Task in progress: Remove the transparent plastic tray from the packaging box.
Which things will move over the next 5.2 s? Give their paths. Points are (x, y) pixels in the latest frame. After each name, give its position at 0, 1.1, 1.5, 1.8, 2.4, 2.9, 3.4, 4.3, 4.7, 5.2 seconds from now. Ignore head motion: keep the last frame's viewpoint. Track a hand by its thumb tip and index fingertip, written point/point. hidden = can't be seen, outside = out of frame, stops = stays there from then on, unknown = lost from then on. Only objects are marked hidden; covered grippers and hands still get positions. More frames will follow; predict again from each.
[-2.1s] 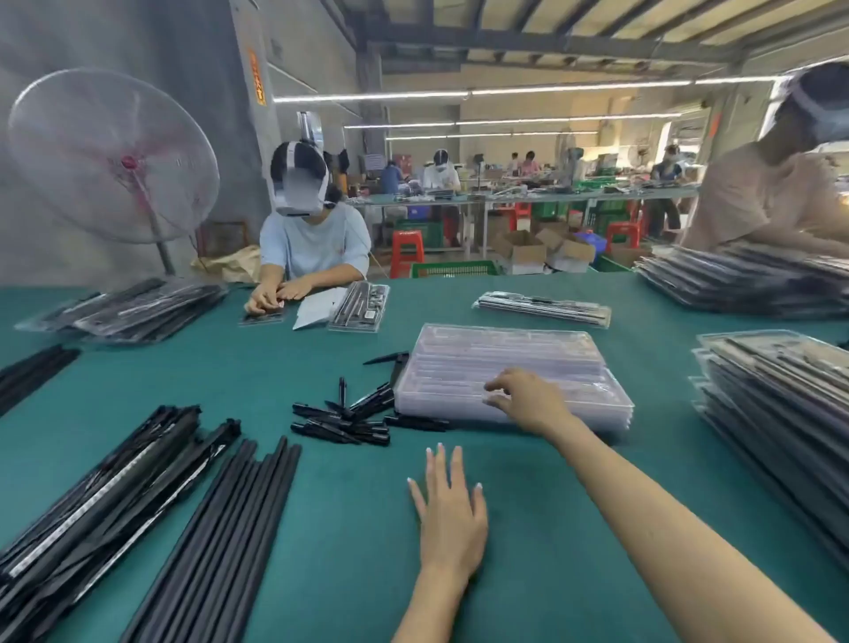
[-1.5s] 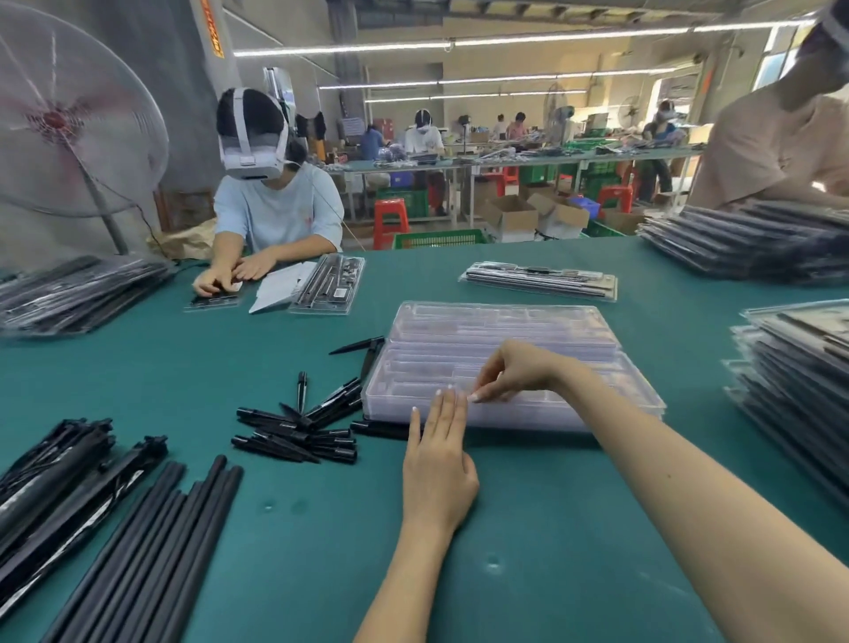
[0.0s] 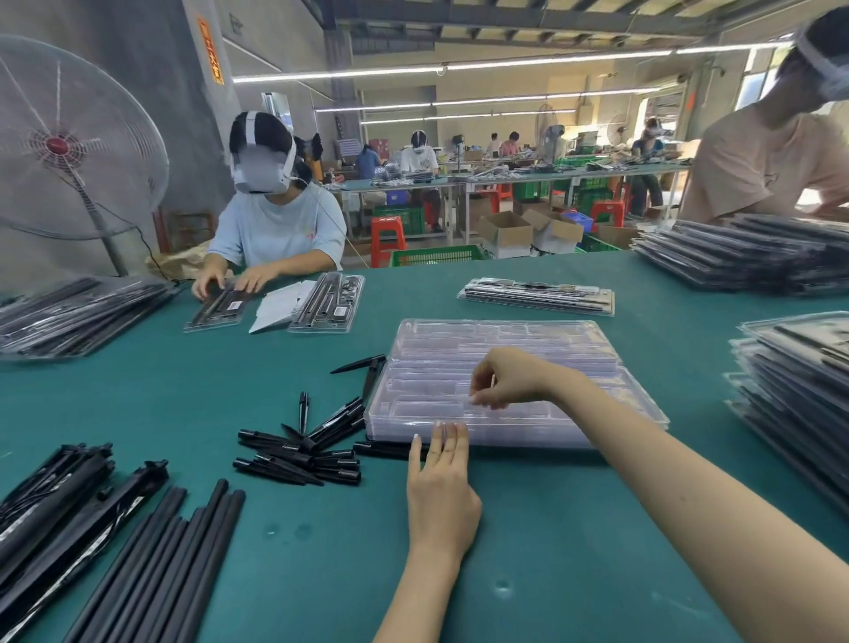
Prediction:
left hand: (456, 526)/(465, 456) (459, 536)/(472, 458) (455, 523)/(441, 445) (451, 488)/(437, 412) (451, 520)/(446, 454) (468, 428)/(448, 388) (447, 387)/(464, 408) (455, 405)/(458, 421) (454, 393)/(460, 409) (454, 394)/(457, 410)
right hand: (469, 399)/(473, 400) (434, 407)/(438, 416) (448, 405)/(444, 415) (449, 401)/(443, 410) (453, 399)/(437, 397) (446, 373)/(442, 365) (458, 395)/(452, 393) (460, 398)/(457, 404) stops

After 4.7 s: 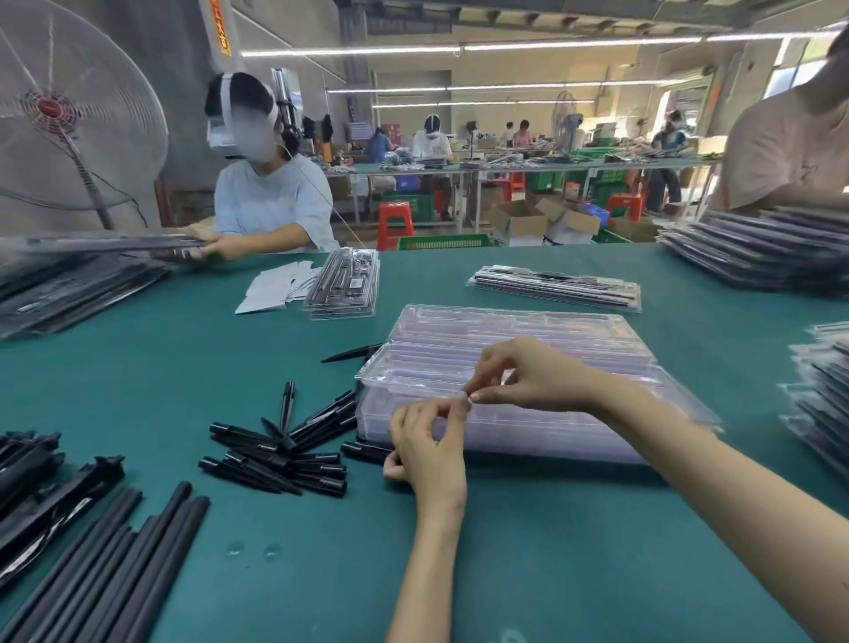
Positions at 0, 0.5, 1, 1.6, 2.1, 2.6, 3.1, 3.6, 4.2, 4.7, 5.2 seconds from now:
clear plastic clamshell tray: (528, 355) (529, 355) (532, 317) (572, 345) outside outside outside outside outside outside outside
clear plastic clamshell tray: (528, 353) (529, 352) (532, 315) (565, 340) (596, 612) outside outside outside outside outside outside
left hand: (460, 392)/(467, 411) (460, 394)/(463, 412) (474, 411)/(473, 404) (499, 502)/(457, 428) unknown
right hand: (467, 397)/(458, 395) (468, 396)/(462, 400) (539, 278)/(507, 276) (628, 492)/(576, 474) unknown

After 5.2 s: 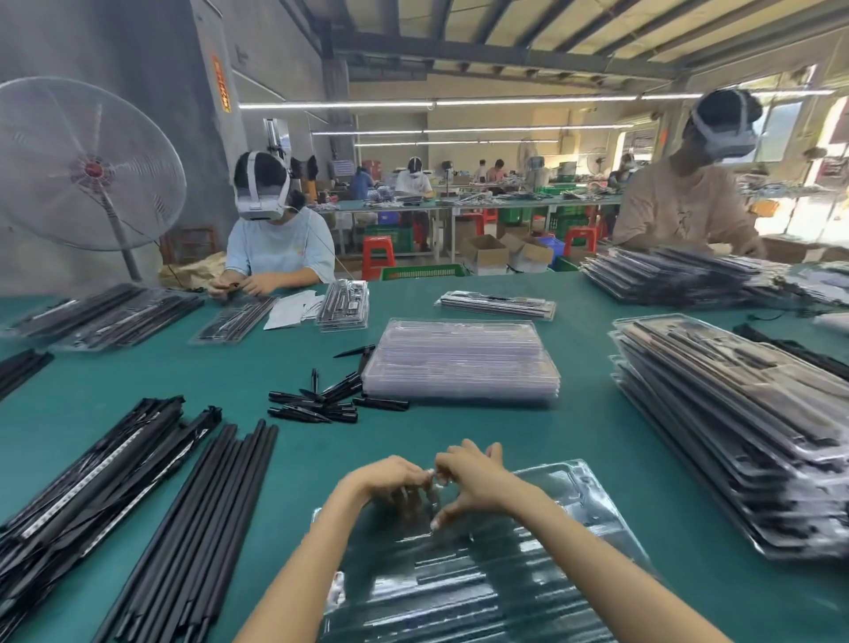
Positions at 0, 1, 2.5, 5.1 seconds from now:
clear plastic clamshell tray: (491, 577) (496, 596) hidden (518, 438)
clear plastic clamshell tray: (484, 567) (457, 532) (442, 567) (470, 341)
left hand: (433, 475)/(435, 496) (422, 449)/(416, 458) (419, 479)/(436, 501) (468, 337)/(463, 319)
right hand: (427, 528)/(443, 481) (426, 500)/(438, 447) (414, 478)/(428, 475) (440, 425)/(450, 435)

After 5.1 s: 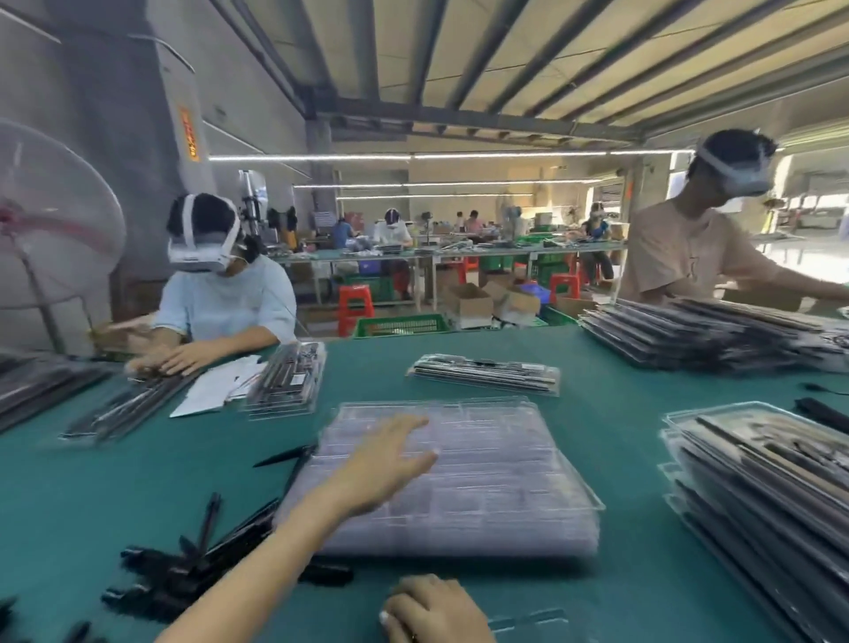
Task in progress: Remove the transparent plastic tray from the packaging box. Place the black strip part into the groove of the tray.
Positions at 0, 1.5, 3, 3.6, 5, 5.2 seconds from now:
clear plastic clamshell tray: (531, 628) outside stops
left hand: (440, 457)/(433, 419) outside outside (215, 615)/(249, 558) outside outside
right hand: (394, 627)/outside outside outside outside outside outside

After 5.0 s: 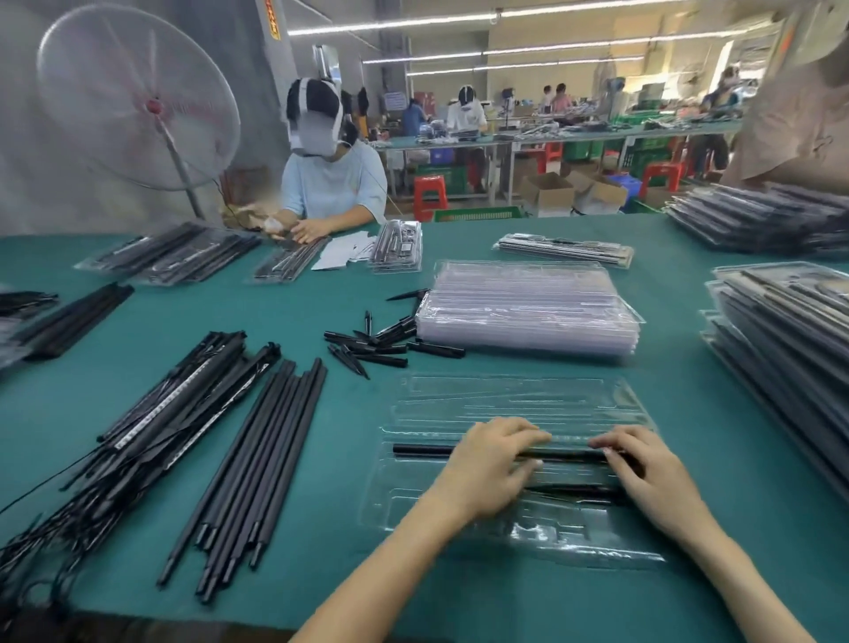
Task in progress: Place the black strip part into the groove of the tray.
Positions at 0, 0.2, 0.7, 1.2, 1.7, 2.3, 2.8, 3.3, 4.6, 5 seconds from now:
black strip assembly with cord: hidden hidden (189, 414) (146, 369) (82, 421) (80, 435) (108, 402) (86, 437) (85, 483) (190, 371)
left hand: (540, 455)/(549, 428) (319, 380)/(319, 358) (205, 407)/(190, 407) (127, 363)/(121, 384) (71, 479)/(76, 453) outside outside outside outside unknown
right hand: (607, 457)/(590, 452) (602, 460)/(584, 456) (600, 462)/(579, 457) (381, 396)/(368, 372) (17, 393)/(100, 393) (37, 409)/(43, 414) (35, 409)/(41, 407) (21, 462)/(26, 441) (24, 492)/(29, 477) unknown

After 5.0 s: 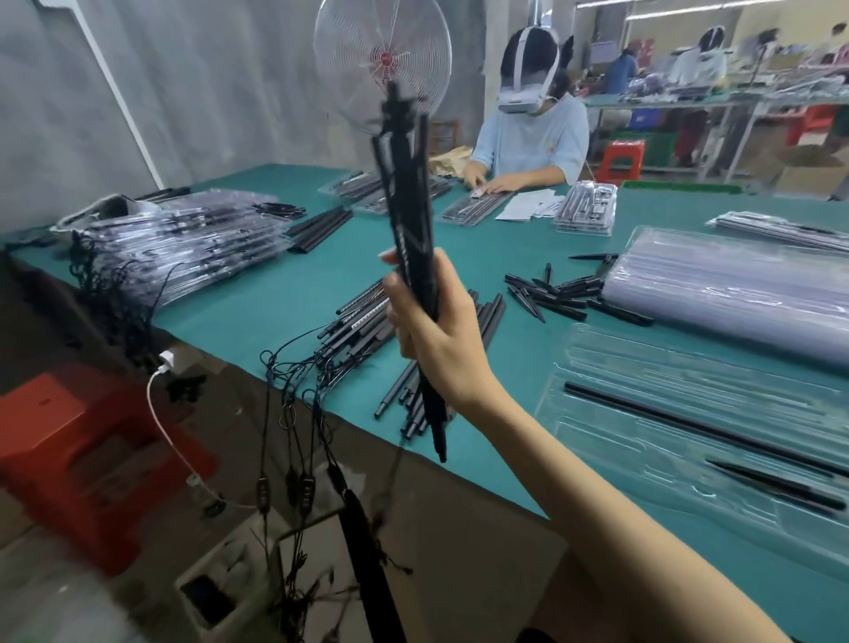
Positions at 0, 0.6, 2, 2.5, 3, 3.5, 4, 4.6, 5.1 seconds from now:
black strip assembly with cord: (468, 253) (558, 178) (545, 227) (539, 242) (515, 241) (395, 395) (426, 372) (368, 438) (425, 377)

